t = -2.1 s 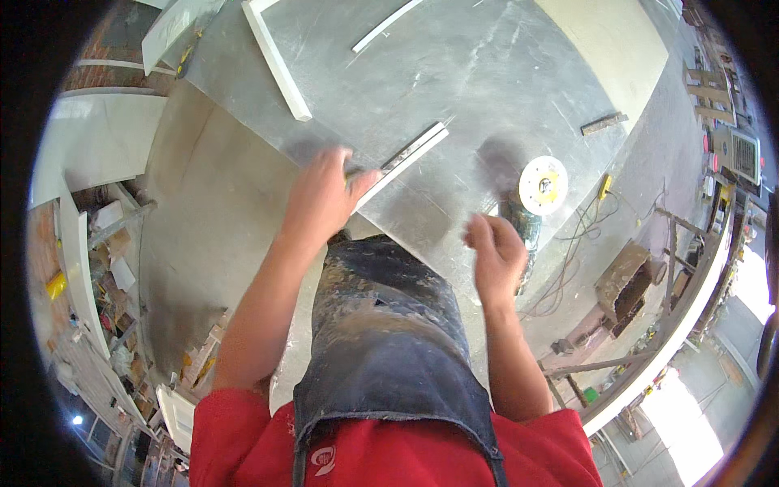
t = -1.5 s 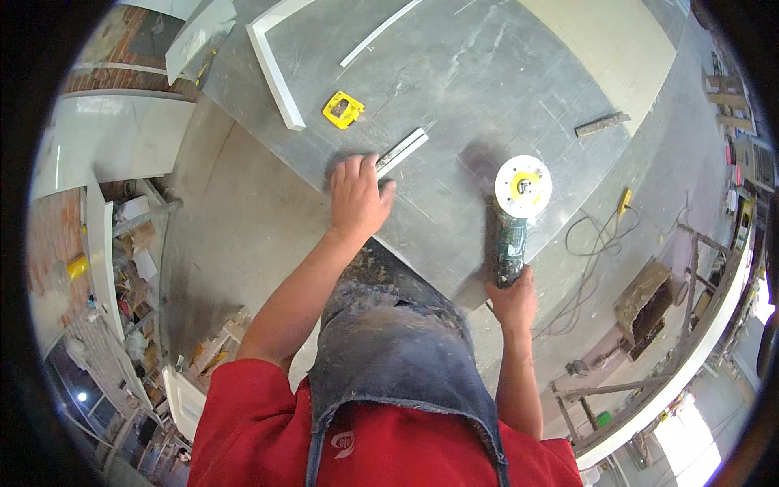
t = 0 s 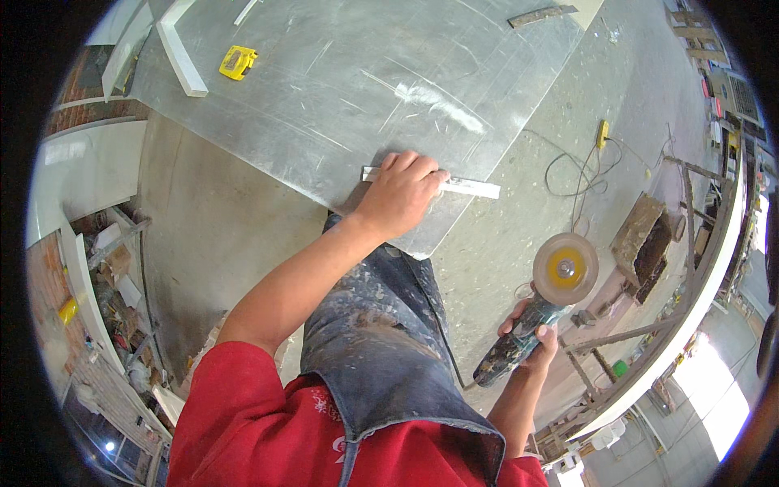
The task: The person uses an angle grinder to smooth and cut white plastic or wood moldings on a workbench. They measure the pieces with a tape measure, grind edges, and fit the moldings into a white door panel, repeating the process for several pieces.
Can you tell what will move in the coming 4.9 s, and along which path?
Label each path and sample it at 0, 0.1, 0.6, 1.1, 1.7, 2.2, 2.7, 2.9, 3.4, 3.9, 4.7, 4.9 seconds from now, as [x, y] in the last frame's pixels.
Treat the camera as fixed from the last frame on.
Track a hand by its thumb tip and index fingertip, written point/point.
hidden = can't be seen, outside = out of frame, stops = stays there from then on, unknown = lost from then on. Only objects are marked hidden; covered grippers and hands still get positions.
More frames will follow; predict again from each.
angle grinder: [538, 309] [533, 312] [533, 313] [539, 314] [491, 293] [489, 291] [488, 291] [489, 290] [488, 290] [491, 288] stops
short white molding strip: [436, 180] [436, 181] [436, 180] [442, 187] [449, 194] stops
short white molding strip: [436, 187] [436, 188] [436, 188] [441, 194] [446, 200] stops
left hand: [436, 193]/[446, 175] [437, 194]/[448, 175] [441, 194]/[447, 174] [438, 196]/[449, 180] [434, 204]/[452, 189] stops
right hand: [543, 327]/[524, 304] [538, 329]/[520, 307] [539, 329]/[522, 303] [572, 309]/[533, 287] [500, 278]/[477, 276] [495, 277]/[474, 274] [494, 275]/[475, 274] [495, 275]/[475, 274] [495, 274]/[474, 273] [497, 271]/[477, 270] stops

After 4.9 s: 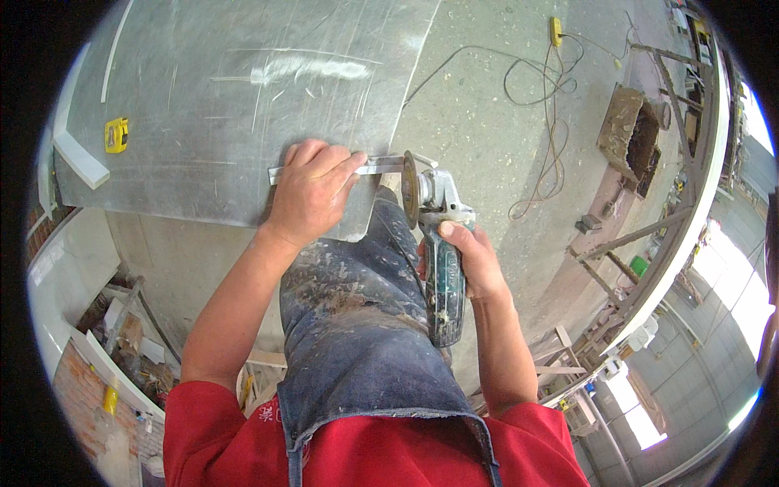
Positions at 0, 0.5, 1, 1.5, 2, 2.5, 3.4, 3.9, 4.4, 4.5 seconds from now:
angle grinder: [443, 247] [440, 247] [453, 221] [443, 198] [440, 197] [442, 193] [441, 188] [438, 209] [435, 197] [435, 203]
short white molding strip: [353, 163] [350, 164] [339, 156] [332, 155] [336, 159] [334, 159] [336, 157] [339, 168] [336, 161] [335, 161]
short white molding strip: [353, 172] [350, 172] [337, 164] [330, 162] [334, 166] [332, 166] [334, 164] [340, 176] [334, 167] [333, 168]
left hand: [350, 180]/[364, 156] [348, 181]/[362, 157] [330, 172]/[354, 152] [322, 169]/[347, 151] [328, 175]/[348, 155] [323, 172]/[348, 154] [325, 171]/[349, 155] [330, 185]/[348, 164] [323, 172]/[351, 158] [323, 175]/[349, 159]
right hand: [444, 223]/[428, 227] [440, 221]/[424, 230] [452, 216]/[439, 202] [438, 204]/[433, 178] [439, 201]/[431, 174] [441, 205]/[430, 170] [442, 200]/[425, 173] [435, 207]/[420, 185] stops

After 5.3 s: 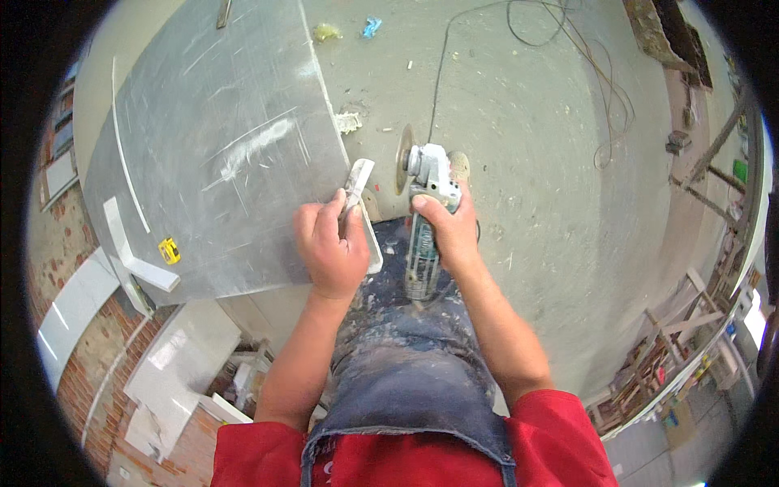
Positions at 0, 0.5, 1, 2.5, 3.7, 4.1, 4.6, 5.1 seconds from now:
angle grinder: [426, 213] [399, 213] [409, 217] [393, 206] [395, 214] [418, 206] [411, 211] [400, 214]
right hand: [414, 198]/[427, 184] [387, 196]/[401, 180] [394, 198]/[401, 183] [384, 193]/[402, 174] [389, 192]/[397, 182] [401, 187]/[410, 171] [404, 188]/[413, 176] [392, 190]/[399, 177]

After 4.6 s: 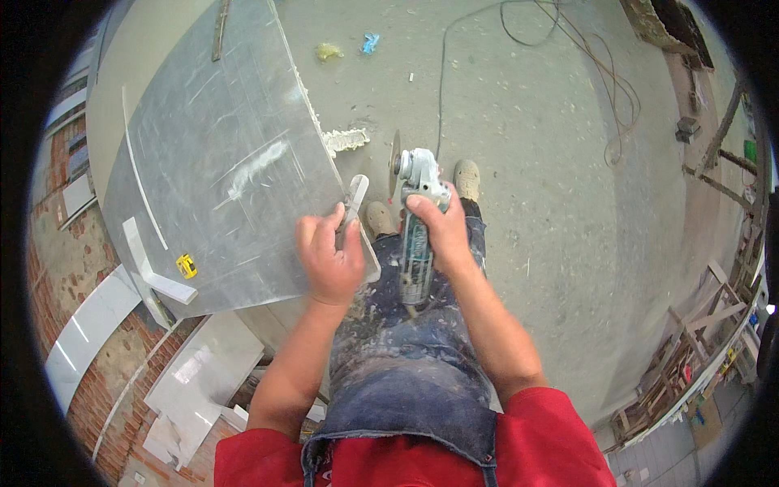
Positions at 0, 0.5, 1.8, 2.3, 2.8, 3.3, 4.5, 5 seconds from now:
angle grinder: [417, 219] [408, 223] [441, 209] [452, 240] [421, 260] [416, 255] [446, 230] [451, 237]
short white molding strip: [344, 213] [354, 211] [338, 223] [341, 231] [347, 232] [347, 230] [348, 228] [300, 285]
short white molding strip: [352, 215] [361, 213] [338, 230] [343, 238] [353, 235] [354, 232] [354, 233] [304, 287]
left hand: [354, 224]/[341, 207] [361, 223]/[349, 207] [336, 237]/[351, 219] [339, 244]/[347, 222] [353, 242]/[343, 225] [356, 241]/[342, 226] [356, 238]/[347, 219] [292, 283]/[304, 264]
right hand: [409, 197]/[418, 185] [397, 200]/[405, 187] [429, 215]/[418, 207] [446, 242]/[430, 218] [407, 237]/[399, 233] [404, 226]/[401, 225] [426, 194]/[426, 207] [480, 173]/[430, 208]

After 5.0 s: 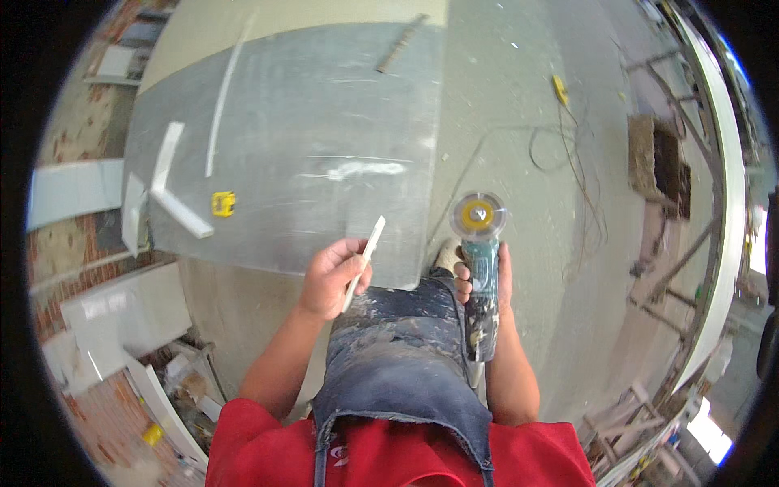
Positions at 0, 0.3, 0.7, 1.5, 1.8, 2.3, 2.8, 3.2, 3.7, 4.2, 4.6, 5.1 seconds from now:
angle grinder: [481, 268] [399, 211] [386, 192] [357, 196] stops
yellow tape measure: [223, 203] [223, 203] [223, 203] [223, 203] [223, 203] [241, 210] outside hidden hidden hidden hidden hidden
short white molding strip: [363, 263] [301, 358] [374, 478] outside outside outside outside outside outside outside stops
short white molding strip: [365, 265] [306, 357] [376, 476] outside outside outside outside outside outside outside stops
left hand: [362, 258]/[370, 250] [284, 358]/[316, 339] [365, 486]/[372, 465] outside outside/[408, 483] outside outside outside outside outside stops
right hand: [498, 242]/[461, 252] [422, 224]/[410, 229] [442, 248]/[432, 200] [368, 278]/[354, 252] [254, 233]/[249, 208] [234, 210]/[244, 208] outside outside outside outside stops

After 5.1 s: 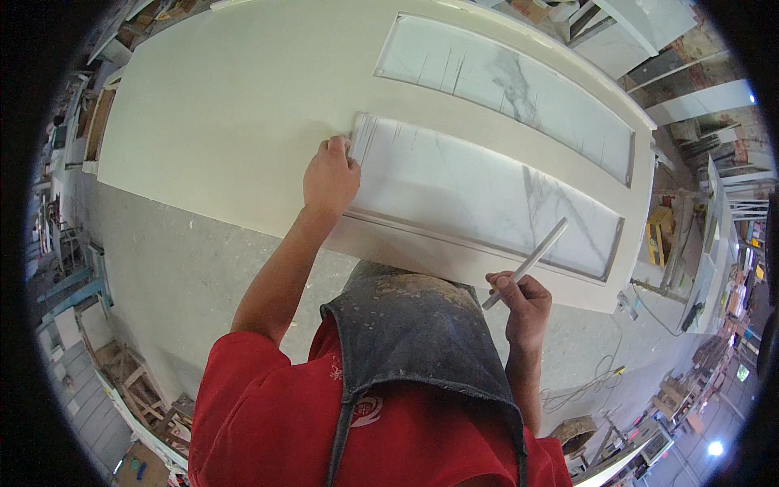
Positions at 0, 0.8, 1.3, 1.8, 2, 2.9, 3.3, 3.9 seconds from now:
yellow tape measure: hidden hidden hidden [563, 322] [590, 341] hidden hidden hidden
short white molding strip: [354, 149] [361, 152] [347, 158] [395, 160] [572, 279] [661, 338] [675, 320] [700, 304]
short white molding strip: [526, 264] [530, 277] [527, 271] [562, 291] [588, 311] [655, 347] [670, 324] [699, 307]
left hand: [348, 160]/[344, 144] [360, 167]/[353, 152] [344, 169]/[339, 156] [414, 168]/[410, 145] [570, 281]/[573, 269] [664, 340]/[661, 336] [677, 322]/[673, 316] [701, 310]/[697, 307]
right hand: [502, 280]/[496, 279] [507, 289]/[501, 290] [501, 286]/[498, 290] [540, 310]/[537, 305] [572, 332]/[568, 324] [649, 351]/[645, 359] [666, 332]/[661, 334] [695, 314]/[693, 312]

